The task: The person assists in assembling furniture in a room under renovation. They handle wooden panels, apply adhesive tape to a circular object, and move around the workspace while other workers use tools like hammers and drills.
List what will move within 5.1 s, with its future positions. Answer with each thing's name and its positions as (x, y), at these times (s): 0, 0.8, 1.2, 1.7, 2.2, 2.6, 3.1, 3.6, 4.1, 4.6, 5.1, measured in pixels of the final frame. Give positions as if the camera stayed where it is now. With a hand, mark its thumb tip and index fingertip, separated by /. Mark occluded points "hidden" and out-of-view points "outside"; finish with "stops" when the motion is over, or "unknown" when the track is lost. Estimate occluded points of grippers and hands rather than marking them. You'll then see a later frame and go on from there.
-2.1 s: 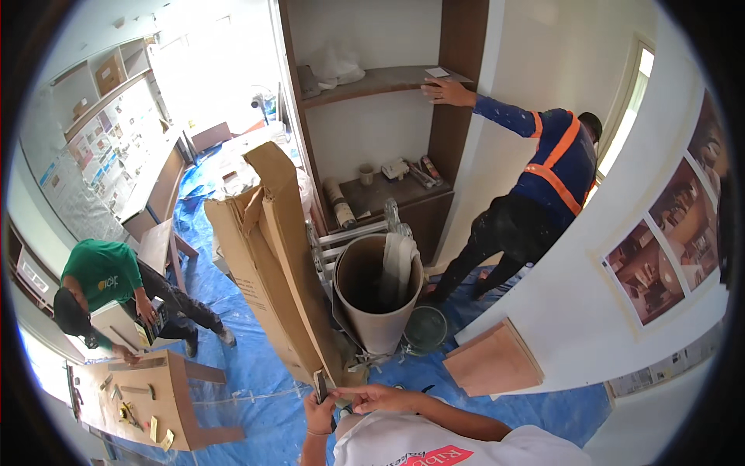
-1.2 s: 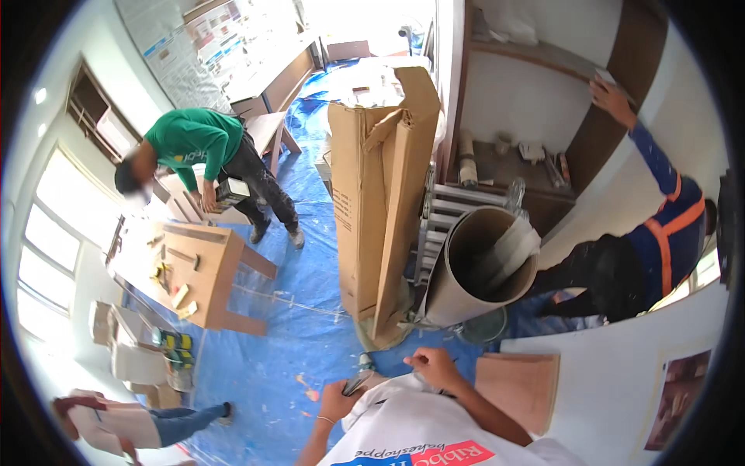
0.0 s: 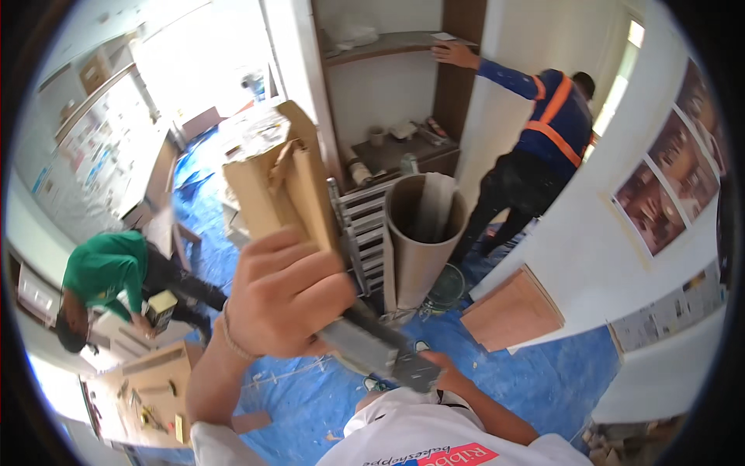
gray metal blades bundled with folded sandpaper: (370, 344) (446, 207) (419, 208) (329, 320) (296, 358) (283, 373) (295, 371) (307, 368) (214, 400) outside (362, 359)
left hand: (355, 326)/(332, 301) (422, 204)/(415, 173) (399, 208)/(389, 183) (298, 384)/(289, 378) (297, 363)/(290, 362) (287, 375)/(286, 379) (347, 396)/(341, 395) (322, 365)/(318, 360) (219, 416)/(231, 391) outside/(213, 440) (386, 341)/(376, 340)
right hand: (414, 366)/(422, 366) (450, 311)/(458, 316) (452, 304)/(460, 306) (466, 291)/(478, 298) (552, 165)/(546, 147) (593, 201)/(584, 178) (439, 382)/(433, 372) (457, 331)/(454, 332) (596, 204)/(597, 195) (592, 139)/(588, 131) (410, 297)/(394, 296)

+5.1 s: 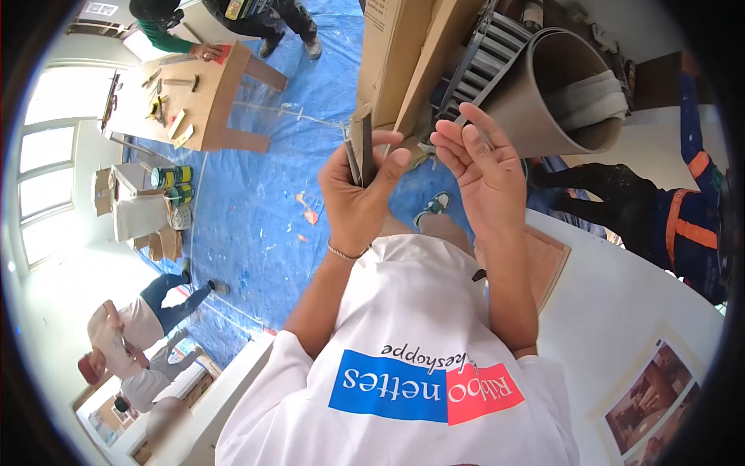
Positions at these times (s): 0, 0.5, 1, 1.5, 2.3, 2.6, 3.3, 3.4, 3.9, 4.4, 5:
gray metal blades bundled with folded sandpaper: (361, 149) (248, 136) (165, 129) (268, 156) (199, 163) (191, 183) (178, 231) (174, 226) (154, 233) (143, 229) (155, 141)
left hand: (403, 153)/(395, 142) (251, 149)/(246, 128) (165, 142)/(171, 142) (270, 157)/(266, 151) (199, 162)/(198, 161) (191, 180)/(191, 181) (178, 223)/(183, 228) (173, 220)/(179, 225) (152, 235)/(157, 235) (141, 230)/(144, 232) (151, 146)/(148, 147)
right hand: (474, 132)/(458, 116) (282, 132)/(282, 98) (194, 157)/(204, 114) (277, 177)/(273, 147) (193, 178)/(191, 157) (184, 176)/(180, 163) (178, 171)/(175, 163) (181, 167)/(180, 158) (179, 178)/(184, 165) (182, 158)/(190, 153) (207, 141)/(214, 138)

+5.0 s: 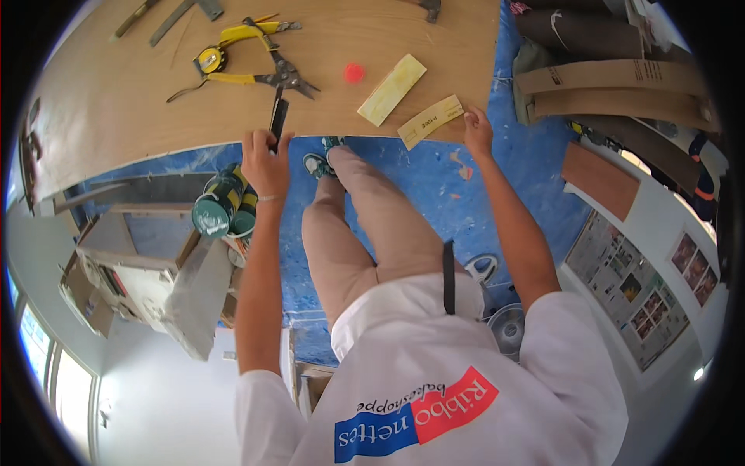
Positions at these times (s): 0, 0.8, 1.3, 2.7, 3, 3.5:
gray metal blades bundled with folded sandpaper: (278, 120) (286, 87) (274, 95) stops
yellow-faced wooden sanding block: (391, 90) (391, 90) (391, 86) (372, 116) (447, 180) (484, 277)
left hand: (286, 136)/(269, 142) (318, 113)/(280, 95) (372, 123)/(354, 100) (365, 160)/(349, 141) (416, 208)/(405, 183) (453, 283)/(457, 265)
right hand: (465, 112)/(470, 107) (467, 105)/(470, 104) (462, 109)/(469, 101) (437, 132)/(474, 123) (451, 192)/(434, 177) (475, 286)/(475, 266)

